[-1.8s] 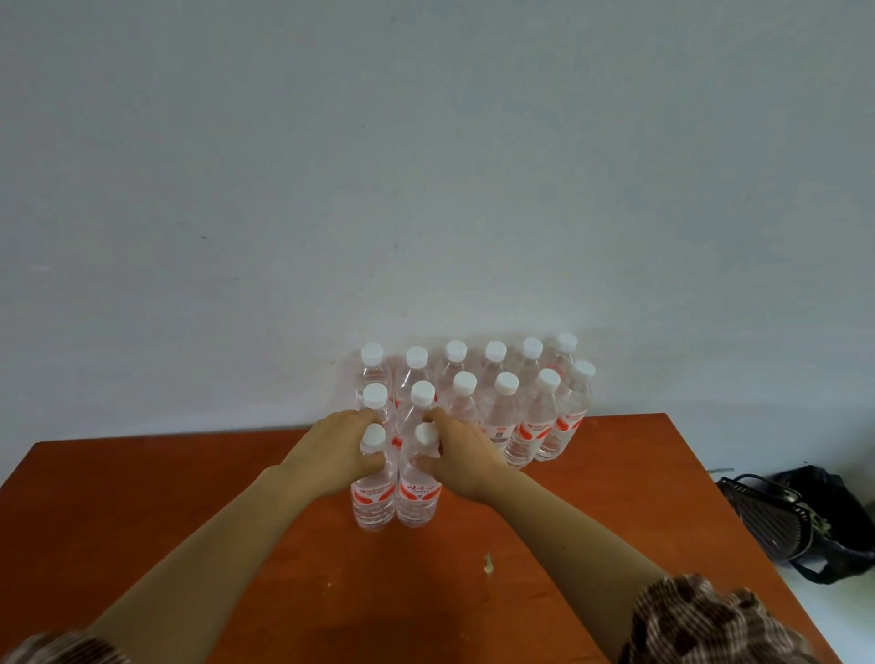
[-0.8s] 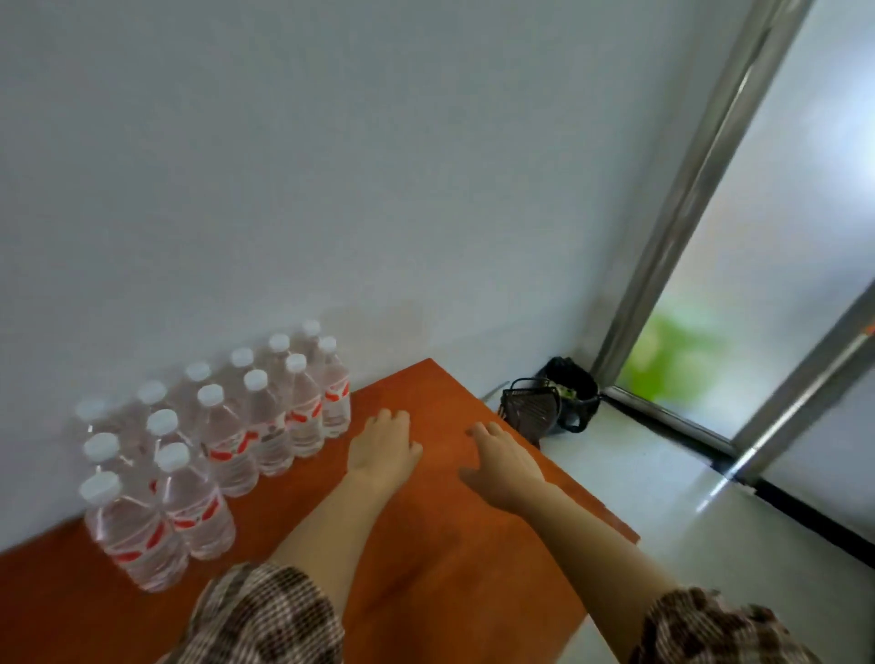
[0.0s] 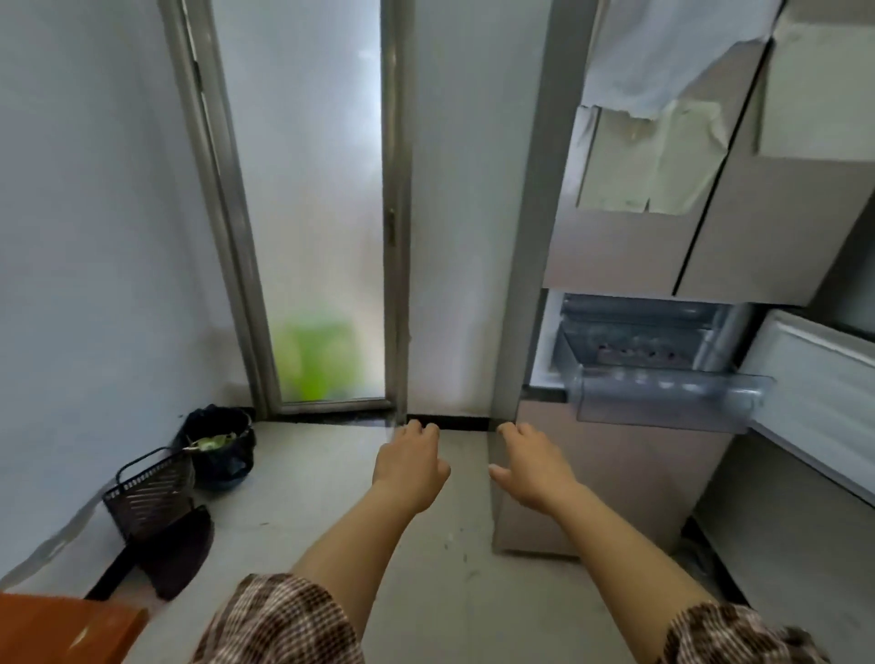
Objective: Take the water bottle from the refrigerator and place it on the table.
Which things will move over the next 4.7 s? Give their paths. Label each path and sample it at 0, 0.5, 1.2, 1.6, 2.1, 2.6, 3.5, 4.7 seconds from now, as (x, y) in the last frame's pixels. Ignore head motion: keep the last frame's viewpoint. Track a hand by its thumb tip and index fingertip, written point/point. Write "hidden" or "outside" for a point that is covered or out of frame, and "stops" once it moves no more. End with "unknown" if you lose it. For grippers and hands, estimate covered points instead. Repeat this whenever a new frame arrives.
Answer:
clear water bottle with red label: hidden (614, 356) (614, 356) (614, 356) (617, 358) (628, 342) (635, 331) (275, 609)
clear water bottle with red label: hidden (636, 358) (636, 358) (636, 358) (642, 357) (643, 359) (668, 325) (328, 535)
left hand: (438, 455)/(431, 431) (625, 372)/(618, 357) (640, 359)/(632, 352) (635, 373)/(630, 363) (626, 376)/(623, 372) (638, 357)/(631, 354) (640, 315)/(633, 308) (230, 560)/(200, 581)
right hand: (488, 461)/(499, 424) (656, 380)/(667, 358) (667, 360)/(665, 352) (653, 372)/(641, 364) (653, 372)/(649, 374) (651, 376)/(643, 377) (664, 312)/(658, 307) (266, 521)/(269, 508)

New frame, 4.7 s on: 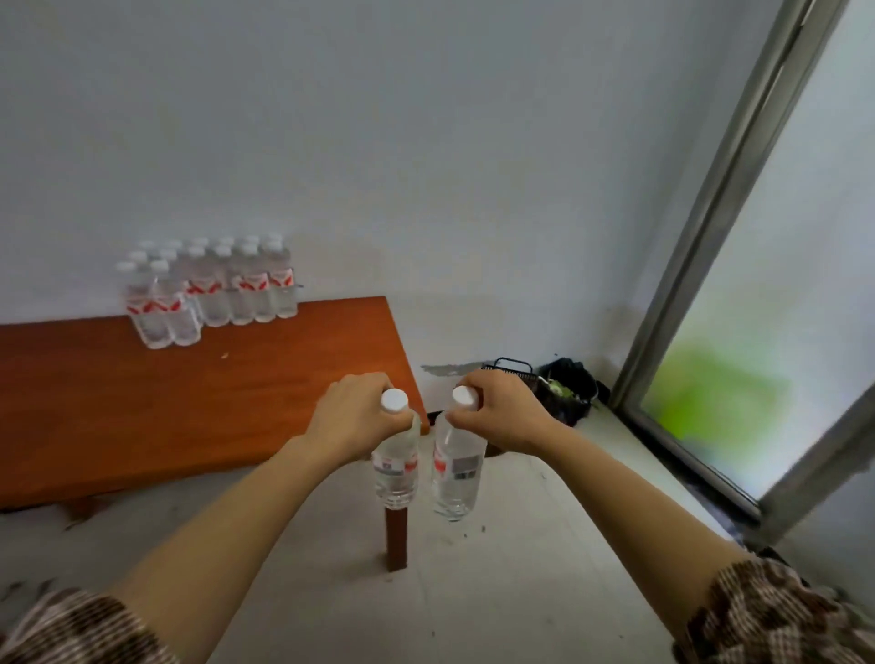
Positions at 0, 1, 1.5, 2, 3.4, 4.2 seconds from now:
clear water bottle with red label: (395, 459) (191, 286) (163, 259) (161, 257) (175, 267) hidden
clear water bottle with red label: (458, 461) (232, 285) (193, 262) (190, 259) (201, 266) hidden
left hand: (413, 411)/(395, 405) (216, 280)/(199, 284) (190, 266)/(177, 262) (191, 261)/(180, 260) (337, 294)/(348, 289) (831, 636)/(837, 601)
right hand: (447, 413)/(456, 408) (240, 281)/(247, 278) (215, 265)/(220, 264) (213, 265)/(216, 263) (360, 307)/(383, 293) outside

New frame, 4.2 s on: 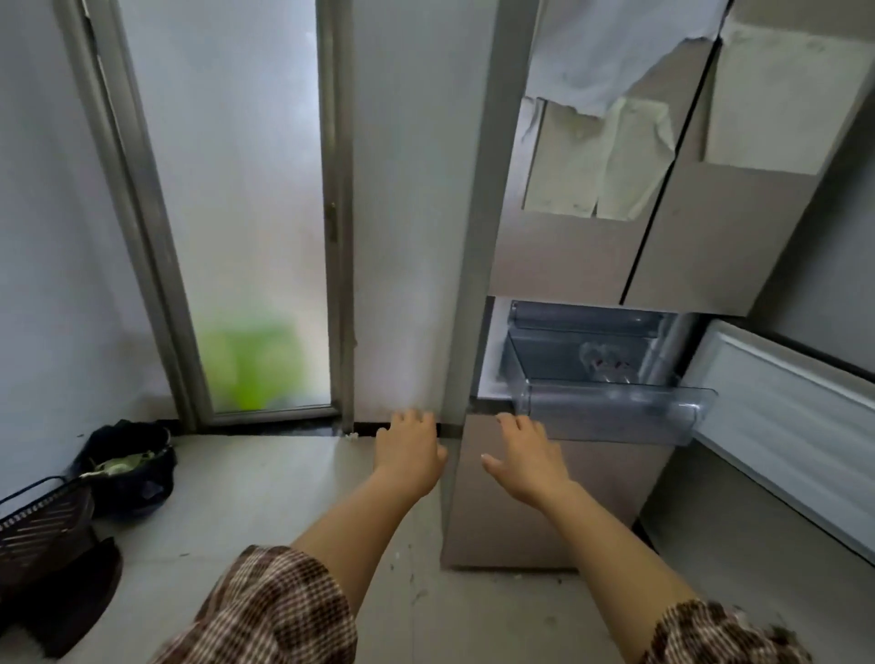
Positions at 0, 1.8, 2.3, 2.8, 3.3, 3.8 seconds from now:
clear water bottle with red label: (597, 363) (623, 349) (632, 330) (624, 331) (578, 320) (357, 473)
clear water bottle with red label: (621, 367) (637, 359) (648, 335) (652, 339) (596, 322) (400, 444)
left hand: (438, 443)/(426, 424) (625, 392)/(617, 385) (611, 358)/(602, 351) (597, 336)/(588, 330) (535, 311)/(522, 304) (306, 446)/(283, 446)
right hand: (482, 452)/(499, 412) (633, 399)/(631, 399) (638, 366)/(632, 364) (631, 343)/(625, 341) (556, 317)/(549, 308) (360, 439)/(341, 428)

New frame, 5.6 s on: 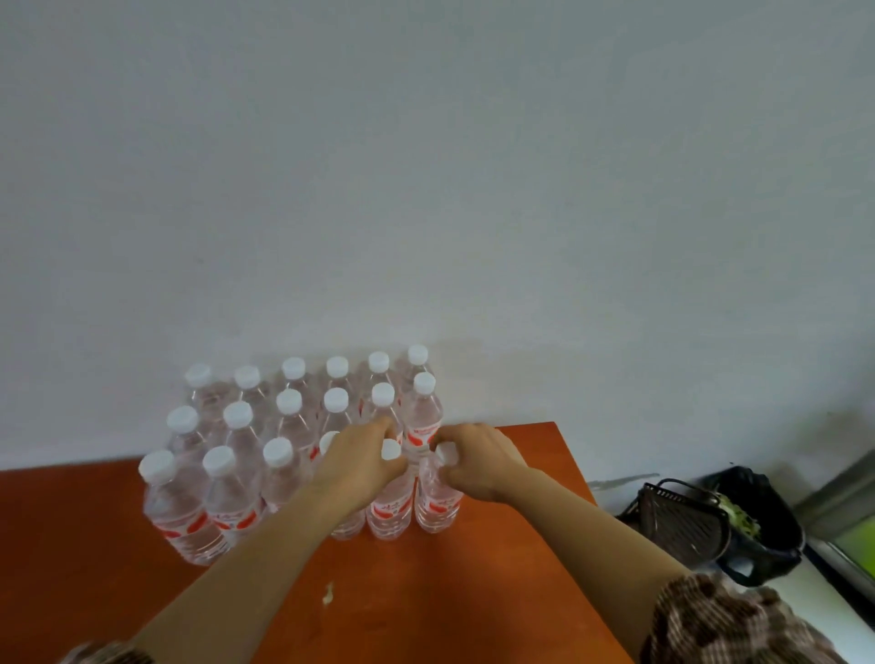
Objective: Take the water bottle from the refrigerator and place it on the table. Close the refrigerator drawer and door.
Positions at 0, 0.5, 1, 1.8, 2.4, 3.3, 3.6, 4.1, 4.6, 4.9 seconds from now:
clear water bottle with red label: (391, 498) (382, 480) (384, 481) (403, 504) hidden hidden hidden hidden hidden hidden
clear water bottle with red label: (437, 496) (424, 476) (428, 476) (451, 499) hidden hidden hidden hidden hidden hidden
left hand: (404, 450)/(393, 443) (395, 439)/(393, 432) (403, 430)/(400, 408) (646, 542)/(635, 501) unknown
right hand: (445, 466)/(429, 443) (429, 442)/(417, 427) (432, 448)/(438, 423) (736, 601)/(749, 557) unknown

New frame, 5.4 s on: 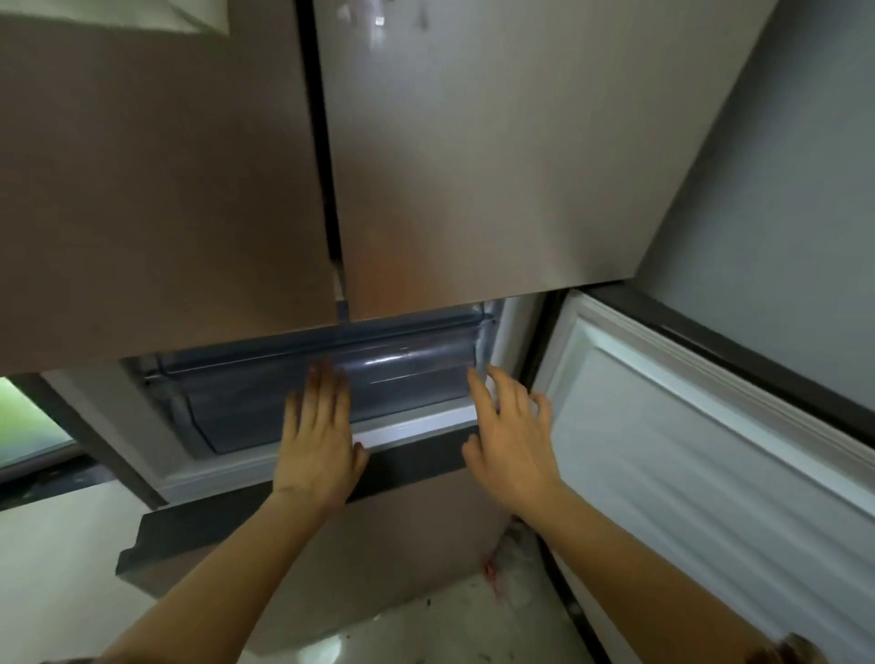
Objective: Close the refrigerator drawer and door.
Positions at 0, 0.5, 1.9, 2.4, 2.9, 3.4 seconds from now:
refrigerator compartment door with white lining: (718, 465) (718, 465) (435, 619) (361, 501) (315, 459) (274, 468)
left hand: (362, 440)/(336, 371) outside outside (195, 579)/(125, 415) (162, 464)/(104, 325) (146, 413)/(78, 306)
right hand: (476, 450)/(474, 380) outside outside/(508, 567) (298, 450)/(301, 366) (301, 403)/(223, 317) (239, 366)/(190, 278)

